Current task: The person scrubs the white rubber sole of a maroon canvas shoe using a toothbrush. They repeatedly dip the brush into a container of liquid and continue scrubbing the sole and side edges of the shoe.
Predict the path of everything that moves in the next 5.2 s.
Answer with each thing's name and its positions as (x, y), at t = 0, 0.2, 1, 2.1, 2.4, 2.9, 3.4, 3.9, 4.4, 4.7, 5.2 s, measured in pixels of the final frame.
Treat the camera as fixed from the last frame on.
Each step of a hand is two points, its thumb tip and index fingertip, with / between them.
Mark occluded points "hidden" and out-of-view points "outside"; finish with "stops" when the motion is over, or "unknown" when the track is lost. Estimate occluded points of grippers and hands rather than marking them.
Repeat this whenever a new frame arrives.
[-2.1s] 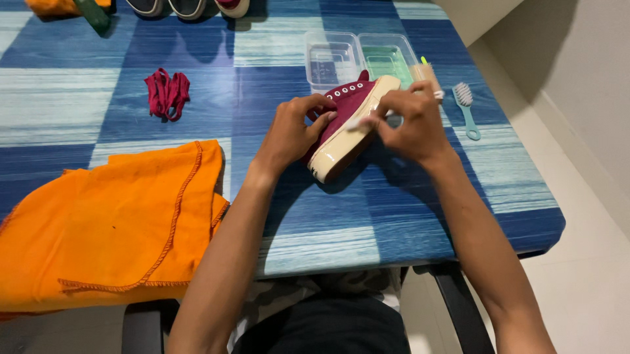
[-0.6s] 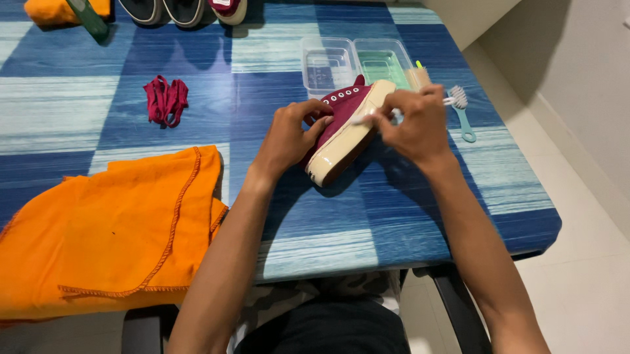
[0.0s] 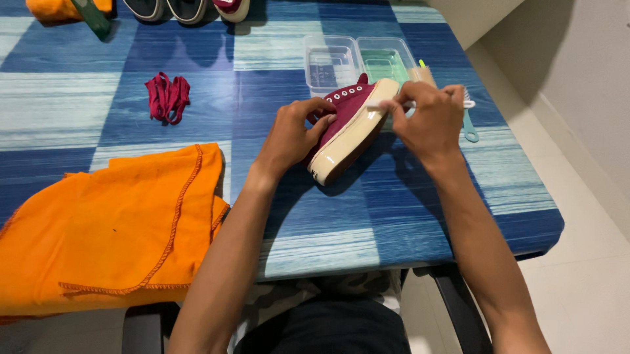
white toothbrush: (411, 105) (400, 113) (395, 116) (390, 121) (401, 114) (391, 121) (387, 125) (391, 124) (406, 116) (379, 145) (379, 146)
right hand: (380, 103)/(398, 106) (368, 120)/(384, 118) (364, 122)/(379, 120) (360, 131)/(373, 129) (372, 116)/(384, 117) (363, 127)/(374, 126) (359, 127)/(374, 129) (361, 127)/(376, 128) (376, 115)/(393, 119) (348, 154)/(361, 153) (348, 155)/(358, 153)

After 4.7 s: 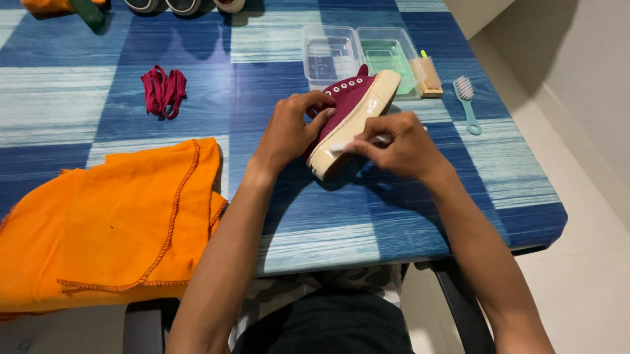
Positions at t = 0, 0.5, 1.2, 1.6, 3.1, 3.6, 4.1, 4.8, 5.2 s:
white toothbrush: (379, 139) (378, 140) (406, 121) (413, 117) (414, 109) (416, 109) (389, 56) (346, 67) (342, 62)
right hand: (347, 148)/(360, 147) (347, 149)/(358, 147) (373, 126)/(387, 127) (379, 111)/(398, 121) (382, 101)/(398, 109) (384, 102)/(399, 112) (394, 67)/(391, 62) (347, 63)/(346, 65) (346, 62)/(335, 61)

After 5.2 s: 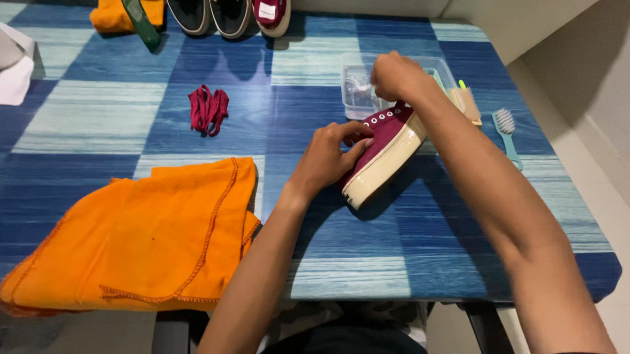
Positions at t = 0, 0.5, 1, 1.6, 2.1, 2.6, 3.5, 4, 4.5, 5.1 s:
maroon canvas shoe with white sole: (382, 148) (390, 147) (389, 146) (386, 149) (389, 145) (390, 144) (390, 144) (390, 140) (388, 131) (386, 132)
white toothbrush: (379, 88) (405, 70) (423, 74) (447, 102) (463, 106) (460, 115) (474, 114) (469, 123) (464, 120) (443, 127)
left hand: (372, 141)/(372, 137) (374, 143)/(376, 132) (373, 141)/(376, 130) (371, 141)/(376, 130) (374, 139)/(380, 127) (375, 139)/(380, 125) (376, 138)/(379, 129) (399, 186)/(384, 121) (352, 176)/(381, 115) (374, 166)/(382, 113)
right hand: (384, 88)/(372, 86) (402, 73)/(397, 71) (419, 75)/(413, 70) (425, 106)/(432, 99) (433, 112)/(447, 112) (424, 120)/(441, 120) (439, 115)/(452, 115) (439, 121)/(446, 117) (434, 119)/(444, 118) (406, 136)/(421, 136)

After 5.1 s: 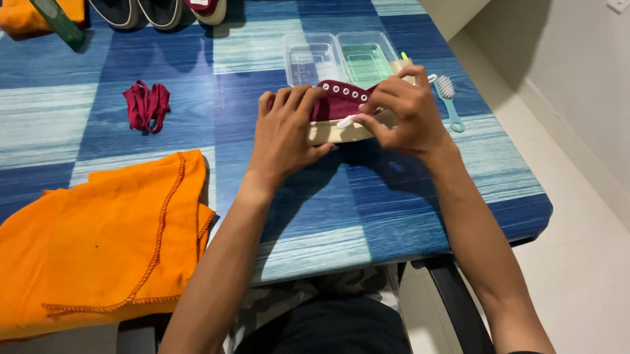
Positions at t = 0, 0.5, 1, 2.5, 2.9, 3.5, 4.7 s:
white toothbrush: (385, 102) (387, 96) (383, 99) (394, 94) (390, 98) (397, 97) (401, 99)
right hand: (351, 116)/(366, 114) (349, 112)/(363, 109) (344, 115)/(358, 112) (359, 111)/(370, 109) (354, 114)/(368, 113) (361, 113)/(370, 111) (362, 117)/(383, 119)

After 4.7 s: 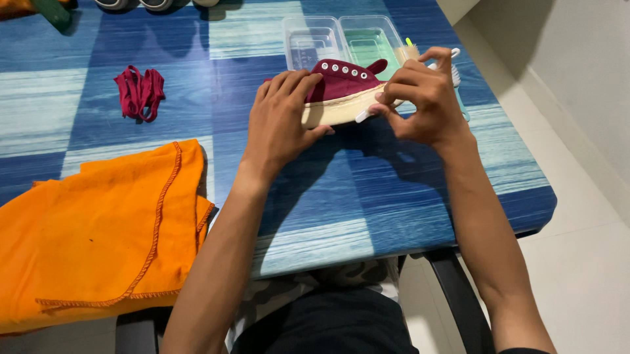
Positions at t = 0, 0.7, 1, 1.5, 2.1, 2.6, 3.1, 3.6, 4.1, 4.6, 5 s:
white toothbrush: (406, 87) (399, 88) (407, 85) (422, 82) (410, 87) (402, 87) (413, 82) (419, 81) (414, 84) (408, 87) (413, 85)
right hand: (365, 106)/(387, 107) (362, 110)/(380, 111) (370, 105)/(386, 106) (384, 95)/(403, 99) (371, 104)/(389, 108) (364, 106)/(380, 106) (375, 97)/(388, 97) (383, 89)/(398, 95) (380, 93)/(393, 98) (375, 97)/(386, 99) (379, 94)/(393, 98)

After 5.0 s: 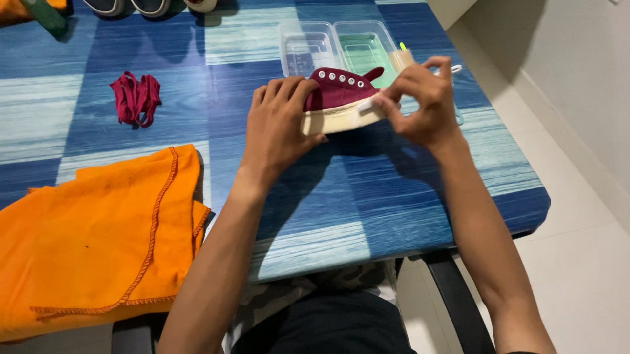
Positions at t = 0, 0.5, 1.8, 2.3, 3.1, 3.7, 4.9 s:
white toothbrush: (408, 89) (400, 94) (397, 97) (407, 91) (401, 92) (421, 85) (419, 87)
right hand: (374, 99)/(388, 102) (368, 104)/(382, 108) (365, 106)/(379, 111) (370, 97)/(383, 106) (365, 98)/(380, 105) (389, 85)/(403, 95) (386, 90)/(405, 101)

